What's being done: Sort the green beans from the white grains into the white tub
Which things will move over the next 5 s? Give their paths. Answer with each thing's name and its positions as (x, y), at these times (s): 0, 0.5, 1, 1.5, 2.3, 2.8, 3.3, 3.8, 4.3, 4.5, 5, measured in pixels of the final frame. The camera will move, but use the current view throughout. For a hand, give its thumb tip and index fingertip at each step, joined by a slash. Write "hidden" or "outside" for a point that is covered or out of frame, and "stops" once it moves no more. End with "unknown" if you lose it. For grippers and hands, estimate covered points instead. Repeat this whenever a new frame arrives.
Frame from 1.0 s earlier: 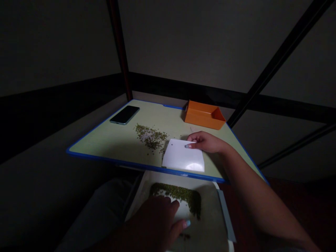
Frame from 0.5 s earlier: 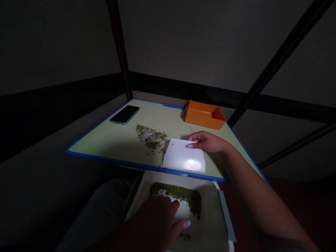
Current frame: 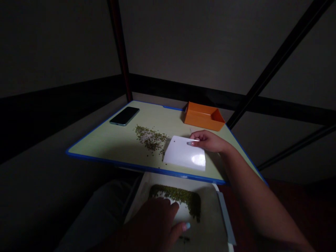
white plastic scraper card: (185, 153) (185, 158) (182, 155) (184, 159) (178, 154) (181, 147) (174, 149) (174, 147) (170, 145) (167, 144) (155, 140)
left hand: (181, 230)/(176, 217) (182, 229)/(177, 218) (181, 229)/(176, 215) (180, 232)/(175, 217) (171, 217)/(169, 211) (170, 215)/(170, 204) unknown
right hand: (188, 146)/(193, 147) (187, 150)/(191, 151) (184, 148)/(191, 149) (186, 151)/(190, 152) (181, 147)/(189, 148) (184, 138)/(189, 142) (178, 141)/(182, 144) (178, 138)/(181, 141) (174, 136)/(173, 137) (172, 135)/(171, 136) (162, 130)/(162, 134)

